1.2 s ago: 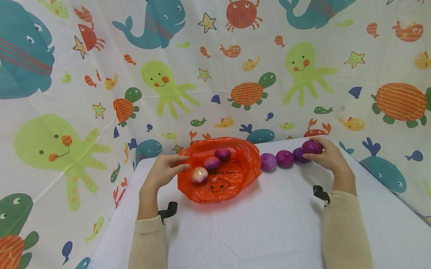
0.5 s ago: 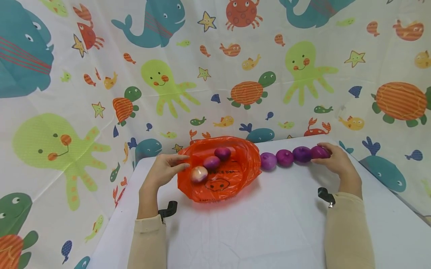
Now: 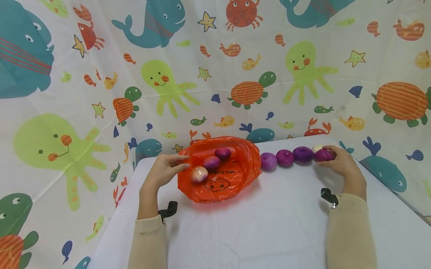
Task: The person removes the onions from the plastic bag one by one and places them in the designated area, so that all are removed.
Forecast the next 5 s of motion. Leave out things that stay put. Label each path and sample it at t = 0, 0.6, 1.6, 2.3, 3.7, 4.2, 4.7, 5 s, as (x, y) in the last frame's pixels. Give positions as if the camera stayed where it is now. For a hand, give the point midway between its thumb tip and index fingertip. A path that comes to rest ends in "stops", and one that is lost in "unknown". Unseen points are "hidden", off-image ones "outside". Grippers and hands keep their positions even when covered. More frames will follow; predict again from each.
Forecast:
magenta onion: (325, 156) (330, 159) (332, 162) stops
right hand: (317, 156) (323, 161) (326, 165) (327, 158) (258, 139) (244, 146) (237, 151) (233, 153)

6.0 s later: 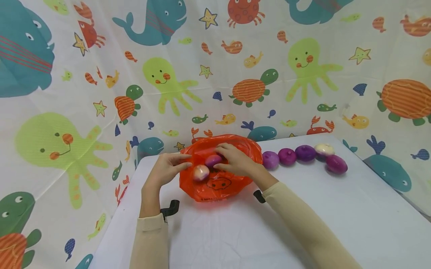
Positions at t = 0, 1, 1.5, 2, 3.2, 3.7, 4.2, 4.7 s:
cream onion with purple tinge: (201, 173) (201, 173) (201, 173) (201, 174) (204, 178) (204, 175) (210, 169) (217, 164)
right hand: (209, 161) (196, 169) (193, 174) (194, 176) (196, 181) (197, 178) (203, 172) (210, 167)

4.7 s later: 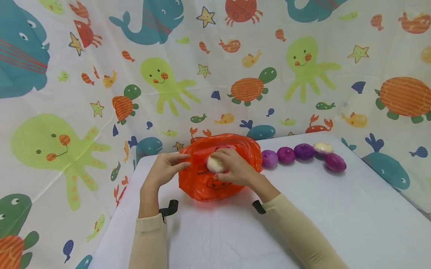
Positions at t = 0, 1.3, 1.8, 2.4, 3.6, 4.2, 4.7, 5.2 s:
cream onion with purple tinge: (216, 164) (235, 152) (251, 143) (270, 138) (290, 142) (300, 148) (305, 153) (309, 156)
right hand: (209, 167) (229, 154) (244, 145) (262, 139) (283, 142) (293, 148) (297, 153) (302, 156)

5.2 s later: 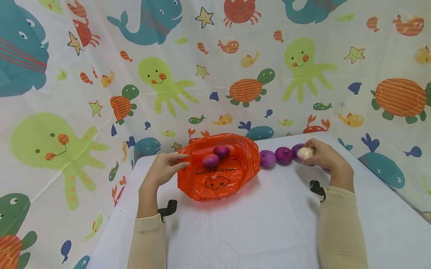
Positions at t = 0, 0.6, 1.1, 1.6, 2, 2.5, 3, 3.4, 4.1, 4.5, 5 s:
cream onion with purple tinge: (306, 155) (306, 160) (306, 162) (307, 163) (308, 164) stops
right hand: (300, 156) (299, 162) (299, 163) (301, 164) (300, 165) (301, 164) (296, 156) (280, 139) (257, 137) (251, 139) (242, 143)

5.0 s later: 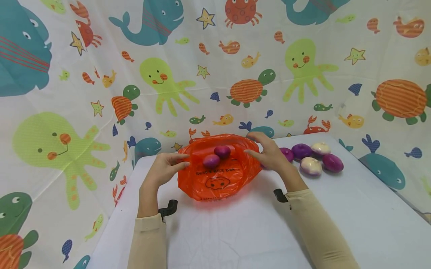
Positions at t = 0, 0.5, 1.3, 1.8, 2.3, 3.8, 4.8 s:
purple and white onion: (211, 161) (211, 161) (211, 161) (211, 161) (210, 161) (211, 165) (211, 173)
right hand: (243, 144) (231, 151) (211, 158) (204, 159) (202, 164) (204, 169) (204, 174)

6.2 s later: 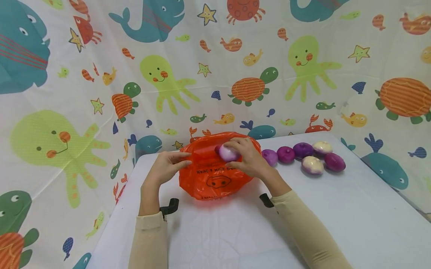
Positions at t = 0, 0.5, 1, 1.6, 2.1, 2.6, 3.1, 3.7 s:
purple and white onion: (229, 152) (237, 147) (250, 141) (265, 139) (271, 141) (277, 144) (282, 148) (283, 155)
right hand: (221, 156) (229, 151) (241, 144) (257, 142) (262, 144) (268, 145) (274, 148) (277, 156)

